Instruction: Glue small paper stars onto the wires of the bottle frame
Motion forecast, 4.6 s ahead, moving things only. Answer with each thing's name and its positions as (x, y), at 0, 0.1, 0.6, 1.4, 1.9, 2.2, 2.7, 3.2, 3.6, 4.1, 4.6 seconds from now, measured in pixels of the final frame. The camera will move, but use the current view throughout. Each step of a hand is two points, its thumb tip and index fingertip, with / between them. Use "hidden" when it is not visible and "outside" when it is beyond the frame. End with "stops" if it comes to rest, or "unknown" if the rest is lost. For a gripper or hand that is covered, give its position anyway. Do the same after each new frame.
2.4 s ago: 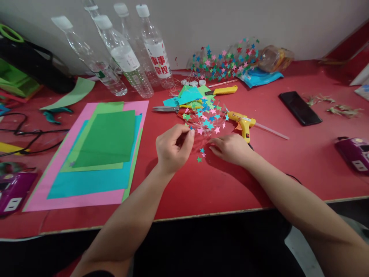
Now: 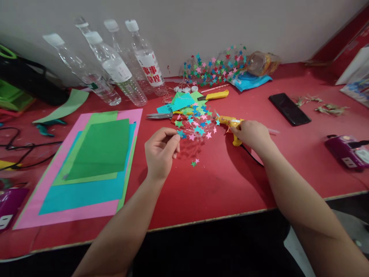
yellow hot glue gun: (232, 124) (233, 124) (232, 105) (221, 133) (221, 133) (221, 133) (221, 134) (220, 134) (225, 130) (243, 107) (231, 122)
small blue paper star: (182, 134) (182, 134) (182, 135) (182, 134) (182, 134) (182, 134) (183, 134) (183, 134) (184, 135) (200, 144) (206, 153)
left hand: (178, 136)/(179, 139) (178, 135)/(179, 139) (179, 135)/(179, 140) (179, 136)/(181, 139) (179, 136)/(181, 138) (179, 136)/(180, 138) (178, 137)/(181, 138) (179, 136)/(182, 138) (180, 139)/(184, 142) (195, 147)/(196, 152) (203, 153)/(204, 157)
right hand: (232, 127)/(240, 133) (233, 126)/(239, 133) (232, 123)/(233, 119) (211, 141)/(221, 150) (210, 141)/(216, 148) (210, 141)/(215, 148) (210, 141)/(220, 148) (210, 141)/(215, 147) (213, 139)/(214, 140) (237, 116)/(237, 118) (226, 125)/(228, 128)

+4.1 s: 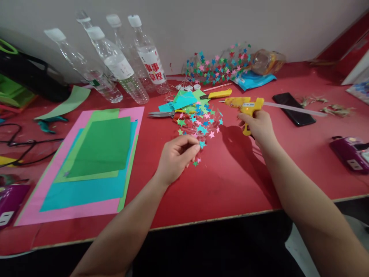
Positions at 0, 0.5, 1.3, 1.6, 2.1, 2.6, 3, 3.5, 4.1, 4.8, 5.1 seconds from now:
yellow hot glue gun: (247, 106) (237, 123) stops
small blue paper star: (202, 144) (209, 153) (208, 145) (207, 145) (206, 145) stops
left hand: (198, 146)/(199, 152) (205, 153)/(206, 157) (198, 145)/(200, 137) (200, 146)/(204, 137) (198, 144)/(201, 141) (198, 147)/(203, 143) (200, 148)/(206, 139) (201, 149)/(206, 144) stops
right hand: (240, 116)/(240, 118) (229, 125)/(232, 128) (215, 147)/(211, 149) (212, 148)/(210, 149) (211, 147)/(209, 149) (208, 145)/(208, 149) (211, 145)/(210, 148) (211, 145)/(210, 149) (209, 146)/(209, 149) (208, 146)/(207, 146) (208, 146)/(207, 146)

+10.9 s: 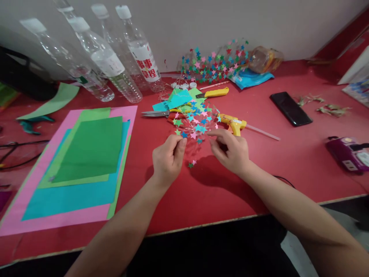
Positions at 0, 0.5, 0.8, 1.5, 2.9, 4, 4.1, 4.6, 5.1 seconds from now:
yellow hot glue gun: (234, 124) (234, 124) (234, 124) (234, 124) (234, 124) (250, 91) (248, 100) (224, 137) (220, 140)
small pink paper star: (194, 162) (194, 162) (194, 162) (193, 162) (198, 150) (177, 133) stops
left hand: (184, 141)/(184, 147) (190, 143)/(195, 136) (186, 142)/(186, 139) (186, 142)/(185, 152) (195, 152)/(196, 160) (177, 138)/(181, 143) stops
right hand: (214, 140)/(207, 136) (208, 144)/(199, 137) (203, 155)/(199, 151) (198, 161)/(203, 165) (204, 150)/(202, 147) (249, 104)/(249, 102) (239, 116)/(240, 110) (212, 144)/(211, 147) (208, 147)/(213, 155)

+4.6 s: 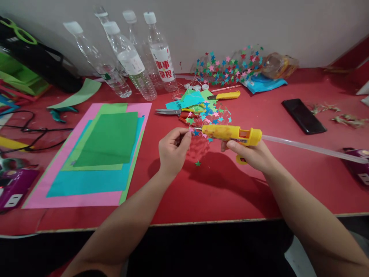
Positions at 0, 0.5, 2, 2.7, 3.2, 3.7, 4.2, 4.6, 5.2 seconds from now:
yellow hot glue gun: (238, 136) (234, 139) (233, 139) (233, 140) (269, 109) (255, 119) (243, 126) stops
small pink paper star: (191, 130) (191, 131) (191, 131) (191, 131) (204, 141) (214, 151) (212, 151) (221, 143) (219, 140)
left hand: (190, 133)/(192, 137) (190, 135)/(193, 138) (190, 135)/(193, 138) (190, 134)/(193, 138) (199, 143)/(201, 150) (210, 151)/(210, 158) (209, 152)/(206, 158) (209, 148)/(210, 151) (214, 142)/(211, 135)
right hand: (224, 143)/(222, 146) (220, 145)/(224, 154) (218, 146)/(227, 153) (219, 148)/(217, 146) (252, 117)/(254, 118) unknown

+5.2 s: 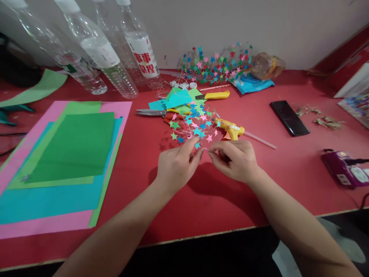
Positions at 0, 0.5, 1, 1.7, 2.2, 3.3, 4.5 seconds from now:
left hand: (201, 149)/(198, 140) (199, 151)/(202, 146) (199, 153)/(204, 149) (200, 152)/(204, 151) (200, 153)/(202, 152) (193, 147)/(191, 151) (192, 148)/(191, 151)
right hand: (213, 151)/(210, 154) (212, 152)/(209, 154) (210, 151)/(207, 153) (208, 149)/(207, 151) (207, 150)/(207, 152) (217, 143)/(213, 144) (217, 142)/(213, 142)

